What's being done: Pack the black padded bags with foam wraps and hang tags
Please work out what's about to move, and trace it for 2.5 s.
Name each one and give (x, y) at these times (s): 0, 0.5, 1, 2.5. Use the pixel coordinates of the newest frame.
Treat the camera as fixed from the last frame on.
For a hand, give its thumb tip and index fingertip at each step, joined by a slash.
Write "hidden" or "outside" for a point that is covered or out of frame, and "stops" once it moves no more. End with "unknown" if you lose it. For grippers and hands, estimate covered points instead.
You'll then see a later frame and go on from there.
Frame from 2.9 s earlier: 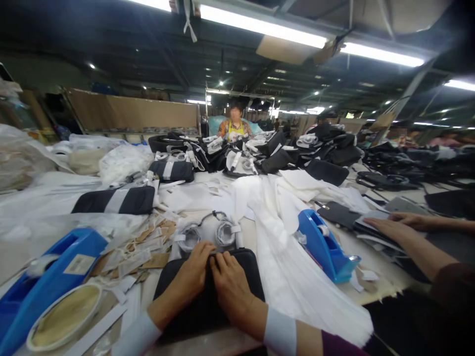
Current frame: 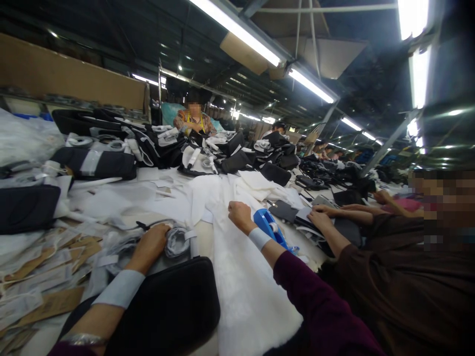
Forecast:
long translucent wrapping strip: (225, 210) (216, 210) hidden (206, 248)
right hand: (233, 212)/(230, 211) (218, 212)/(219, 207) unknown

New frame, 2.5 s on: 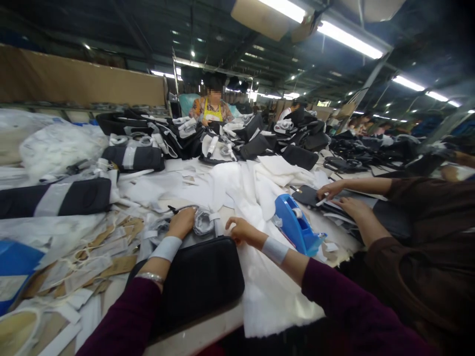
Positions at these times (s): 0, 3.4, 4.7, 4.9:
black padded bag with wrapped handles: (189, 272) (192, 276) (193, 285) (189, 284)
long translucent wrapping strip: (229, 230) outside (214, 349) (214, 349)
left hand: (198, 215)/(196, 216) (177, 206)/(178, 206) (185, 219)/(190, 219) (180, 213)/(188, 211)

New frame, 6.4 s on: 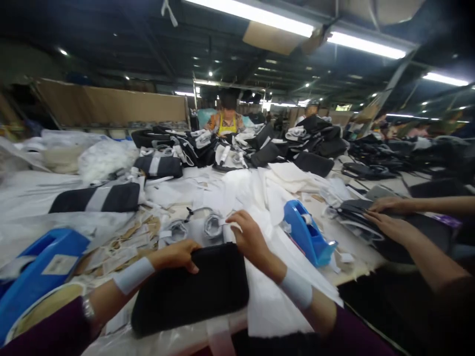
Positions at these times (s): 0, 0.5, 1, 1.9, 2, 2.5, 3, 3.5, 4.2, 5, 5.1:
black padded bag with wrapped handles: (191, 282) (196, 281) (200, 274) (195, 275) (195, 276) (197, 272) (199, 272) (198, 277) (197, 274) (195, 278) (195, 278)
long translucent wrapping strip: (220, 338) (202, 259) (191, 208) (198, 256) (197, 258) (200, 261) (201, 263) (199, 270) (203, 319) (206, 278) (207, 277)
left hand: (195, 272)/(203, 265) (197, 266)/(204, 255) (199, 266)/(204, 246) (183, 270)/(198, 253) (181, 270)/(197, 258) (188, 298)/(201, 279) (189, 297)/(202, 278) (188, 305)/(202, 282) (190, 299)/(203, 278) (175, 295)/(189, 287) (176, 293)/(188, 283)

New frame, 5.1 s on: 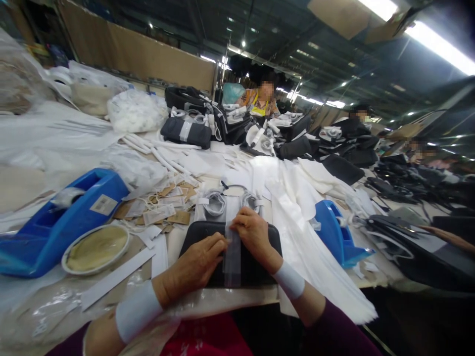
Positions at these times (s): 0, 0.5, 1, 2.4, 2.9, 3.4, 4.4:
long translucent wrapping strip: (233, 250) (232, 250) (231, 217) (234, 241) hidden hidden (235, 252)
left hand: (219, 258)/(231, 252) (221, 262)/(237, 248) (224, 257)/(232, 242) (227, 266)/(240, 244) unknown

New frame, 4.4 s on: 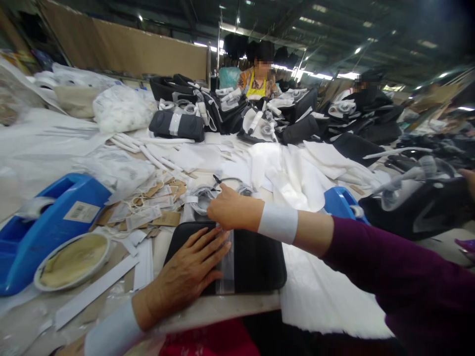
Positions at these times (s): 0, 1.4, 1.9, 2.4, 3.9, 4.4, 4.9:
long translucent wrapping strip: (226, 257) hidden (226, 250) (224, 249) (222, 245) (225, 247) (221, 252)
right hand: (216, 220)/(218, 219) (394, 218)/(391, 226) unknown

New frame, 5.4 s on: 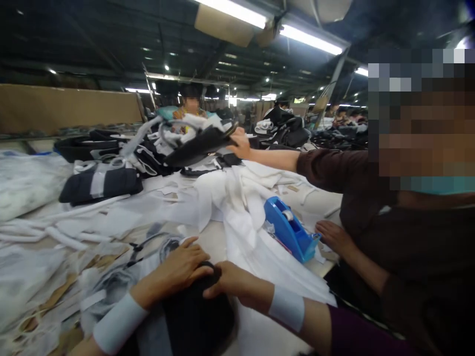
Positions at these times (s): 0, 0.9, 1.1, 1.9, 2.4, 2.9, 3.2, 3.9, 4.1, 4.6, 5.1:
black padded bag with wrapped handles: (174, 316) (182, 285) (182, 290) (195, 285) (196, 285) (191, 293) (192, 295) (184, 303) (179, 309) (174, 319) (156, 345)
long translucent wrapping strip: (154, 326) (153, 263) (153, 266) (185, 298) (186, 294) (182, 304) (183, 308) (175, 315) (171, 320) (165, 332) (154, 352)
white foam insert sheet: hidden (237, 177) (235, 180) (227, 218) (236, 270) (229, 290) (236, 274) (219, 263) (217, 265) hidden hidden
left hand: (214, 269)/(212, 268) (207, 280)/(203, 273) (202, 279)/(201, 274) (204, 256)/(205, 267) (202, 255)/(205, 267) (204, 258)/(206, 268) (207, 260)/(210, 270) (206, 259)/(212, 264) (207, 258)/(211, 266) (212, 261)/(208, 274) (209, 267)/(212, 267)
right hand: (204, 299)/(206, 284) (233, 198)/(231, 195) (231, 191)/(234, 184) (229, 227)/(229, 235) (221, 273)/(220, 263) (203, 280)/(203, 277) (240, 279)/(218, 269) (222, 285)/(226, 280) (217, 282)/(230, 281) (227, 295)/(228, 288) (193, 249)/(201, 230)

